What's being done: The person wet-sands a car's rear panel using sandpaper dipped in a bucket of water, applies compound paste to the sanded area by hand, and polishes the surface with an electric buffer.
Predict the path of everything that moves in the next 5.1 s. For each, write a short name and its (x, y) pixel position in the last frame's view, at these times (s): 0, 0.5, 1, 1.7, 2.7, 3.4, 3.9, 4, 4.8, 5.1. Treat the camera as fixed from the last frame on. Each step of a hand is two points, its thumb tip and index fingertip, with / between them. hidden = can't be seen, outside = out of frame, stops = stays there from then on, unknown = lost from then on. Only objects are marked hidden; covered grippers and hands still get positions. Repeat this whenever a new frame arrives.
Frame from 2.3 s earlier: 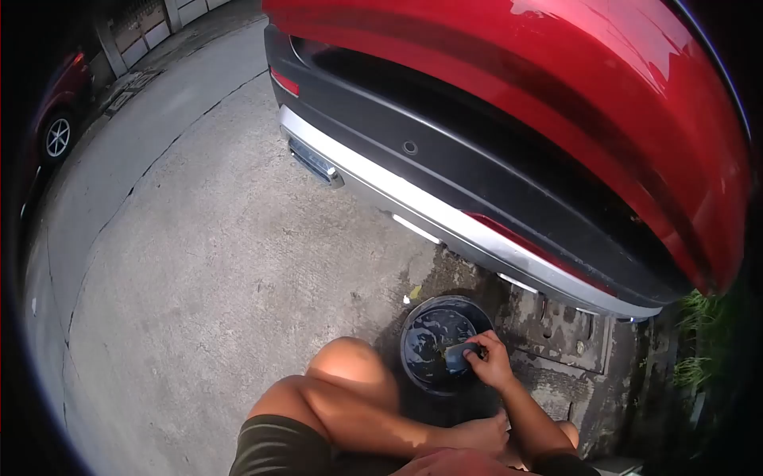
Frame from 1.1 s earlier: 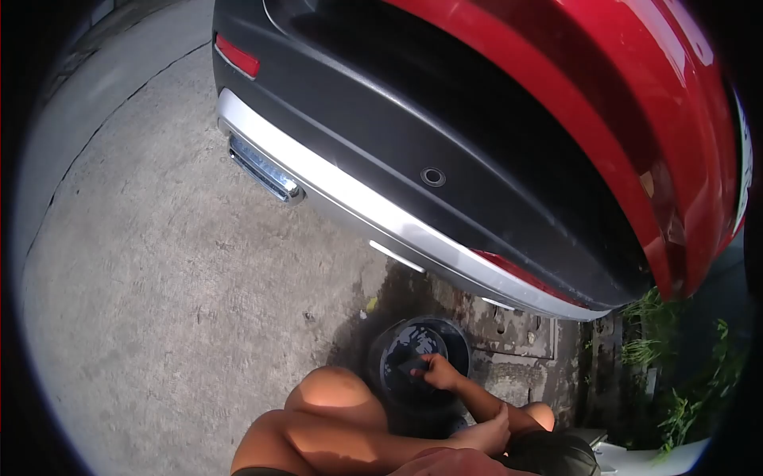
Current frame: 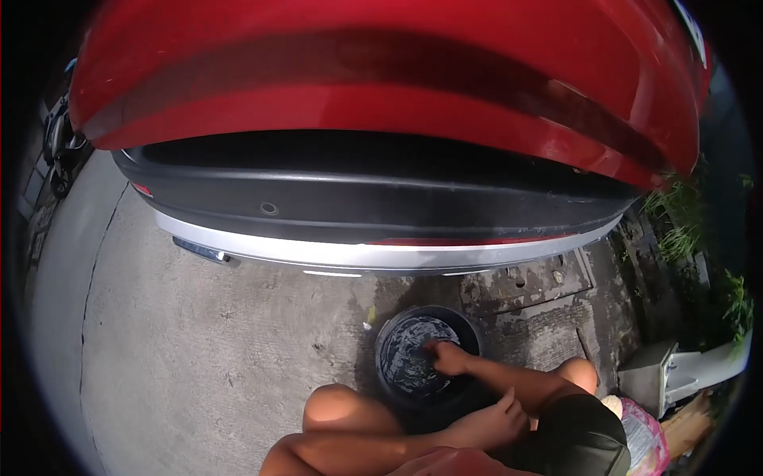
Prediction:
dark gray sandpaper sheet: (426, 353) (434, 353) (441, 353) (454, 353) hidden (421, 360) (422, 354) (420, 354) hidden hidden
left hand: (506, 429)/(517, 416) (510, 433)/(527, 420) (508, 435)/(524, 413) (525, 430)/(533, 409) (538, 432)/(542, 411) (517, 444)/(521, 440) (518, 445)/(526, 442) (517, 444)/(524, 441) (532, 438)/(538, 428) (542, 425)/(548, 417)
right hand: (433, 361)/(423, 347) (443, 363)/(428, 339) (454, 367)/(435, 344) (455, 364)/(449, 352) (461, 339)/(460, 322) (429, 362)/(424, 356) (426, 352)/(426, 346) (422, 354)/(422, 349) (415, 356)/(410, 349) (411, 355)/(407, 347)

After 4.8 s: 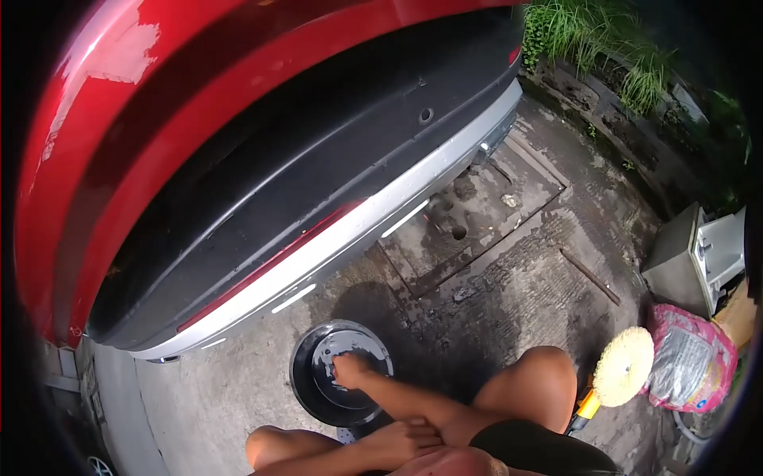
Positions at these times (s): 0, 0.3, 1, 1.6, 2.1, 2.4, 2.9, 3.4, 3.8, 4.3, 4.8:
dark gray sandpaper sheet: hidden hidden hidden (306, 361) (200, 168) (153, 148) (227, 76) (417, 0) (410, 162) (469, 17) (408, 2)
left hand: (424, 466)/(438, 453) (440, 450)/(446, 441) (451, 463)/(448, 454) outside/(422, 470) outside/(435, 472) outside/(435, 471) (407, 471)/(435, 463) (414, 466)/(447, 455) (412, 473)/(451, 457) outside/(449, 461) outside/(444, 459)
right hand: (338, 374)/(336, 367) (334, 375)/(332, 366) (339, 376)/(338, 369) (304, 359)/(309, 351) (162, 155)/(183, 145) (122, 139)/(133, 136) (173, 74)/(194, 74) outside (368, 132)/(381, 129) outside outside

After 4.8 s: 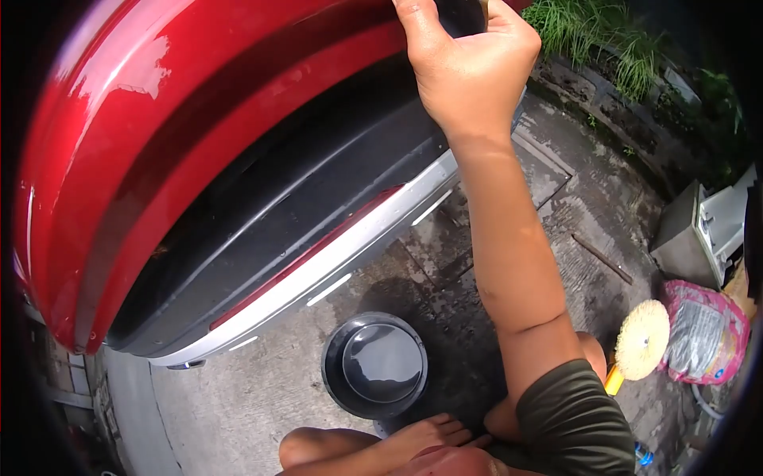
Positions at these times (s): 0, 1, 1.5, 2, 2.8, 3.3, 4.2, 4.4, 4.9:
dark gray sandpaper sheet: (461, 15) (425, 19) (477, 15) (440, 16) (433, 25) (416, 19) (311, 72) (338, 54) (315, 70)
left hand: (452, 458)/(490, 430) (451, 452)/(489, 431) (446, 453)/(484, 431) (440, 452)/(478, 429) (438, 455)/(470, 435) (435, 455)/(467, 434) (437, 456)/(471, 436) (435, 458)/(466, 438) (434, 458)/(459, 442)
right hand: outside outside/(392, 2) outside outside/(405, 1) outside/(394, 9) (354, 4)/(375, 12) (261, 54)/(283, 60) (287, 36)/(309, 44) (264, 51)/(287, 55)

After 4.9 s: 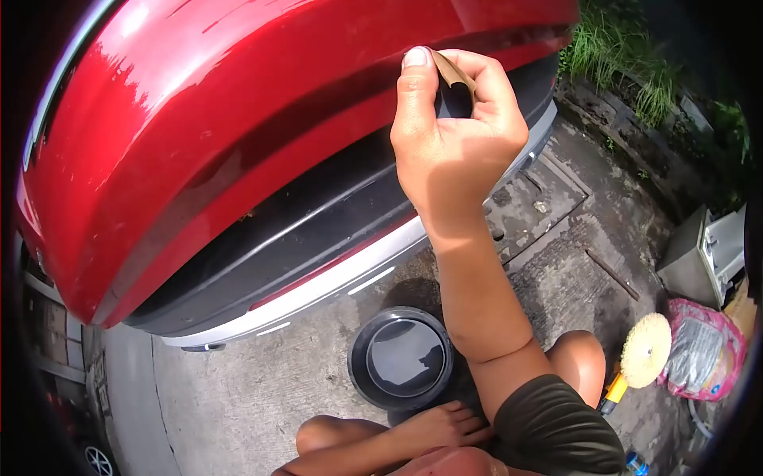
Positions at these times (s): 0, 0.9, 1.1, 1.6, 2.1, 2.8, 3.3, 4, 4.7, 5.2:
dark gray sandpaper sheet: (452, 83) (425, 93) (403, 100) (419, 97) (409, 102) (484, 74) (490, 77) (493, 70) (516, 65) (531, 60)
left hand: (466, 441)/(490, 426) (466, 443)/(487, 429) (468, 442)/(490, 427) (464, 442)/(495, 422) (467, 441)/(497, 421) (471, 438)/(497, 421) (442, 349)/(437, 329) (376, 274)/(336, 252) (375, 270)/(336, 250) (375, 268)/(336, 250)
right hand: (412, 55)/(428, 64) (385, 60)/(408, 69) (368, 73)/(391, 79) (371, 74)/(397, 74) (362, 79)/(385, 81) (445, 49)/(457, 54) (453, 59)/(469, 63) (457, 44)/(475, 50) (483, 42)/(497, 47) (502, 38)/(512, 43)

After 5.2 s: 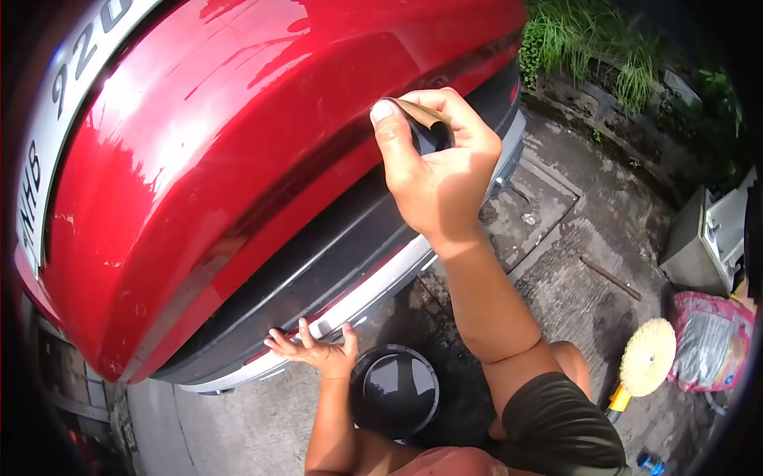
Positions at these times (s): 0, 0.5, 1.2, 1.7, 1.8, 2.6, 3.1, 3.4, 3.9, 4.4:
dark gray sandpaper sheet: (424, 125) (506, 152) (590, 179) (635, 198) (623, 194) (379, 155) (313, 205) (294, 225) (310, 211) (306, 209)
left hand: (343, 323)/(300, 317) (343, 332)/(296, 329) (504, 84)/outside (526, 254)/(523, 237) (485, 287)/(474, 274) (329, 318)/(305, 300) (332, 319)/(312, 301) stops
right hand: (383, 110)/(397, 112) (464, 124)/(473, 137) (604, 139)/(589, 167) (671, 175)/(649, 175) (660, 168)/(636, 163) (331, 151)/(350, 148) (278, 190)/(289, 188) (265, 206)/(271, 206) (277, 194)/(290, 200) (271, 191)/(280, 192)

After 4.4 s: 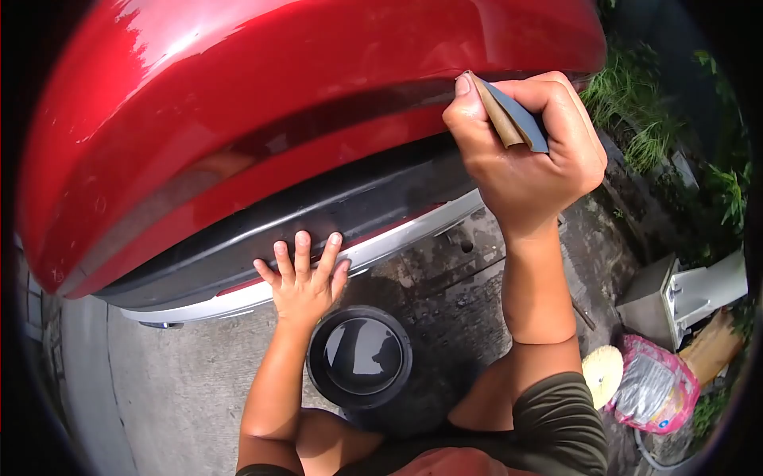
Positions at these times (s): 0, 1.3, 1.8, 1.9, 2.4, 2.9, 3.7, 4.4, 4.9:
dark gray sandpaper sheet: (509, 114) (512, 119) (515, 119) (472, 130) (467, 128) (478, 190) (354, 303) (503, 137) (484, 118)
right hand: (465, 79)/(494, 85) (467, 80)/(483, 85) (466, 80)/(482, 86) (426, 91)/(447, 92) (410, 95)/(439, 90) (440, 163)/(451, 151) (337, 312)/(331, 274) (469, 123)/(482, 112) (442, 82)/(474, 79)

